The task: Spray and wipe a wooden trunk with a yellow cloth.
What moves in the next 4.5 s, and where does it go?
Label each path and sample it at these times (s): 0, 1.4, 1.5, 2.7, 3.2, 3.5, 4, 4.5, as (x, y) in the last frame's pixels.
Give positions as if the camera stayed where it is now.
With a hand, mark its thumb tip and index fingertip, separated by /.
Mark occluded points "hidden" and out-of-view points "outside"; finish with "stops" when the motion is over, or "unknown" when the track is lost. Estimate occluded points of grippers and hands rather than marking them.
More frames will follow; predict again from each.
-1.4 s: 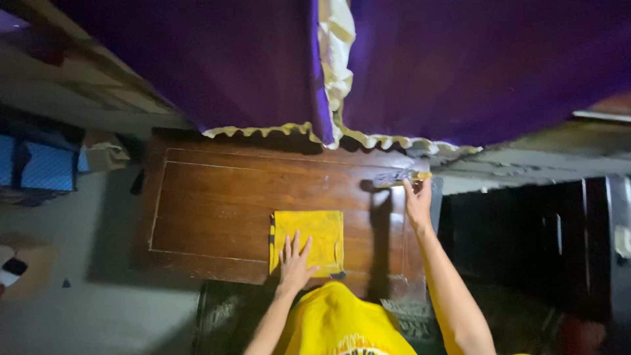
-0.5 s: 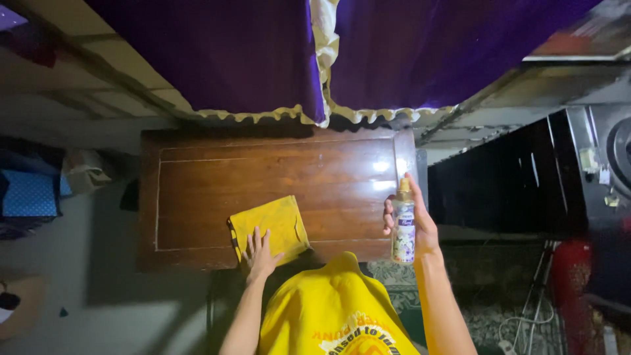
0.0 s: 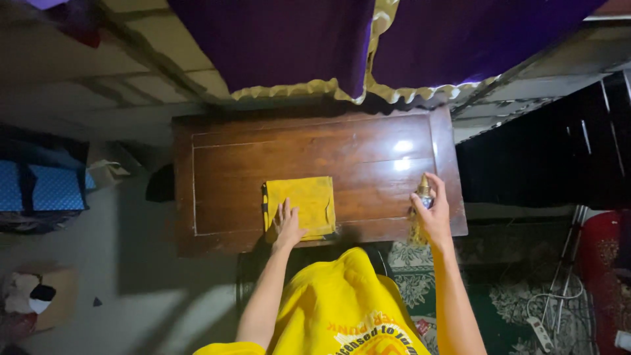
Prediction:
folded yellow cloth: (300, 208) (228, 219) (224, 222) (221, 225) (215, 217) (212, 229) (218, 208) (246, 207)
spray bottle with gold nozzle: (421, 209) (358, 206) (346, 205) (275, 224) (274, 238) (294, 224) (303, 223) (346, 237)
left hand: (306, 231)/(297, 208) (240, 242)/(219, 220) (236, 245)/(216, 221) (228, 248)/(212, 223) (223, 239)/(208, 215) (217, 257)/(203, 230) (225, 231)/(211, 204) (261, 232)/(246, 204)
right hand: (412, 196)/(425, 174) (350, 191)/(360, 173) (337, 191)/(350, 171) (276, 208)/(281, 207) (290, 203)/(279, 219) (295, 193)/(290, 205) (309, 190)/(304, 200) (358, 208)/(353, 213)

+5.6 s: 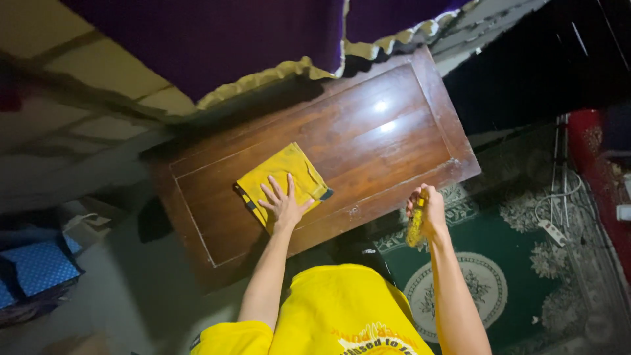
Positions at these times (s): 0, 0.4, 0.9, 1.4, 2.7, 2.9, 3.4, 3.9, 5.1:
folded yellow cloth: (282, 187) (325, 197) (341, 154) (365, 146) (403, 136) (386, 163) (364, 158) (361, 164) (427, 180)
spray bottle with gold nozzle: (417, 220) (444, 223) (469, 206) (488, 203) (506, 214) (493, 193) (444, 118) (446, 109) (446, 109)
left hand: (313, 201)/(289, 175) (351, 214)/(336, 186) (365, 174)/(352, 147) (390, 165)/(379, 137) (422, 162)/(417, 133) (403, 190)/(399, 162) (384, 175)/(373, 150) (381, 186)/(368, 161) (415, 184)/(413, 160)
right hand: (424, 185)/(417, 197) (454, 190)/(444, 201) (486, 171)/(473, 185) (511, 171)/(498, 181) (517, 198)/(510, 204) (495, 177)/(493, 183) (443, 105)/(446, 110) (436, 126)/(472, 110) (433, 182)/(445, 160)

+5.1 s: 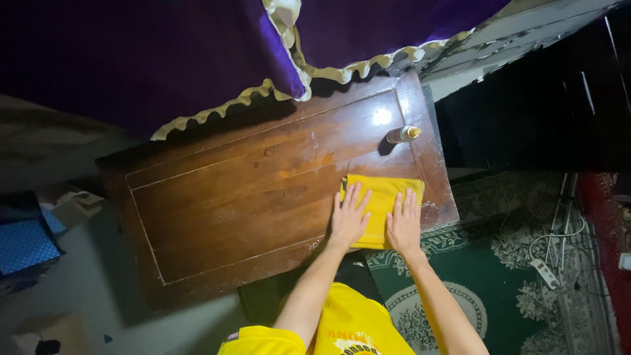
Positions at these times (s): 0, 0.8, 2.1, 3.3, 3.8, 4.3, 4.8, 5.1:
folded yellow cloth: (382, 212) (323, 200) (290, 232) (242, 267) (254, 258) (298, 248) (278, 173) (285, 176)
left hand: (369, 215)/(368, 190) (311, 211)/(297, 188) (279, 231)/(262, 214) (234, 273)/(213, 257) (241, 259)/(228, 239) (279, 225)/(275, 207) (257, 184)/(249, 176) (264, 220)/(263, 210)
right hand: (388, 214)/(401, 192) (330, 201)/(334, 177) (296, 231)/(299, 206) (245, 268)/(244, 242) (268, 256)/(264, 234) (327, 227)/(321, 205) (318, 175)/(316, 170) (322, 212)/(319, 205)

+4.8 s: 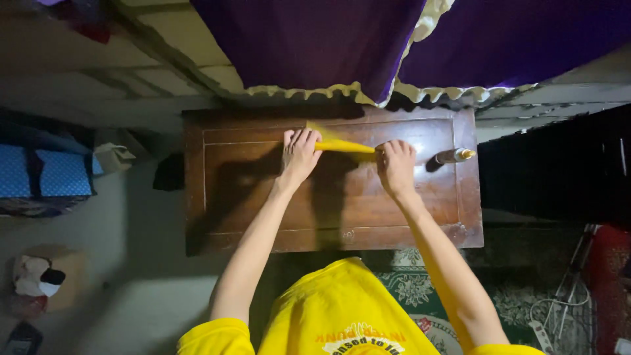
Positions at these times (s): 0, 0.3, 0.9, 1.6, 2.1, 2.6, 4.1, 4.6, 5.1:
folded yellow cloth: (342, 145) (342, 152) (348, 180) (365, 212) (360, 210) (368, 152) (353, 183) (317, 203) (287, 219)
left hand: (320, 151)/(317, 141) (311, 190)/(314, 180) (338, 193)/(328, 169) (344, 186)/(331, 169) (340, 184)/(334, 178) (325, 182)/(331, 178) (341, 194)/(338, 167) (312, 221)/(296, 200) (286, 235)/(269, 215)
right hand: (378, 155)/(378, 149) (369, 192)/(369, 185) (347, 193)/(356, 171) (393, 194)/(409, 174) (383, 191)/(389, 190) (393, 190)/(393, 176) (363, 204)/(377, 176) (340, 215)/(335, 187) (316, 226)/(300, 207)

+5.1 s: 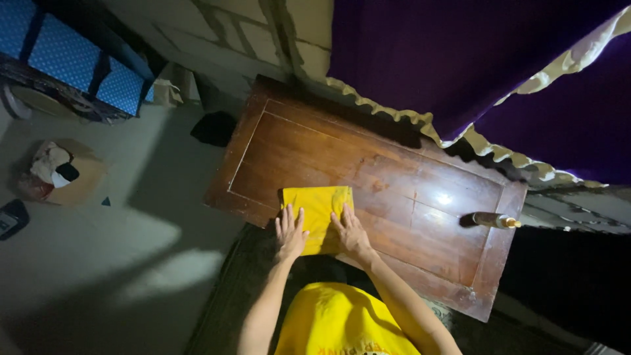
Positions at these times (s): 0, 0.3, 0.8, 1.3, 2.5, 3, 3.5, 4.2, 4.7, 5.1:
folded yellow cloth: (317, 219) (347, 226) (321, 215) (280, 214) (263, 199) (291, 210) (377, 227) (367, 208) (285, 206) (311, 199)
left hand: (308, 233)/(301, 208) (341, 244)/(339, 218) (315, 236)/(308, 209) (265, 228)/(266, 212) (249, 218)/(245, 199) (281, 231)/(276, 210) (349, 245)/(363, 228) (337, 228)/(345, 202) (266, 226)/(265, 202) (292, 217)/(293, 191)
right hand: (341, 236)/(333, 213) (369, 239)/(362, 217) (345, 228)/(337, 206) (302, 222)/(289, 204) (282, 215)/(273, 192) (312, 229)/(307, 206) (377, 266)/(394, 238) (380, 226)/(384, 205) (300, 227)/(301, 205) (328, 219)/(330, 198)

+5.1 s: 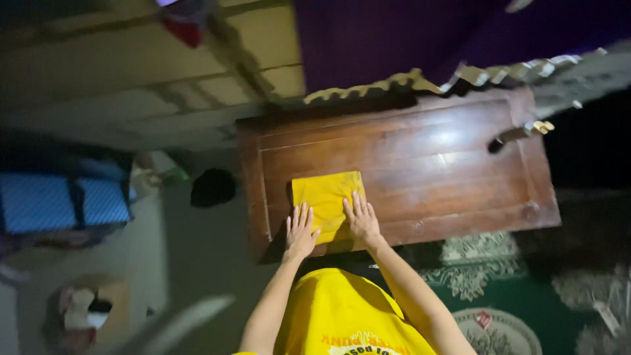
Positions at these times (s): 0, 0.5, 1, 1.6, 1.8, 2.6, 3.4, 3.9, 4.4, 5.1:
folded yellow cloth: (328, 207) (415, 221) (452, 223) (476, 197) (485, 188) (481, 181) (393, 211) (328, 225) (297, 227) (298, 224)
left hand: (318, 232)/(309, 207) (394, 245)/(397, 217) (426, 247)/(436, 222) (453, 221)/(461, 192) (465, 213)/(471, 184) (461, 210)/(462, 180) (391, 248)/(376, 221) (326, 259)/(313, 245) (303, 253)/(292, 246) (307, 248)/(293, 242)
right hand: (352, 218)/(346, 198) (420, 244)/(435, 220) (459, 239)/(475, 220) (483, 213)/(500, 192) (494, 203)/(509, 181) (488, 199)/(505, 174) (414, 227)/(406, 197) (354, 230)/(337, 211) (319, 228)/(297, 214) (318, 227)/(296, 209)

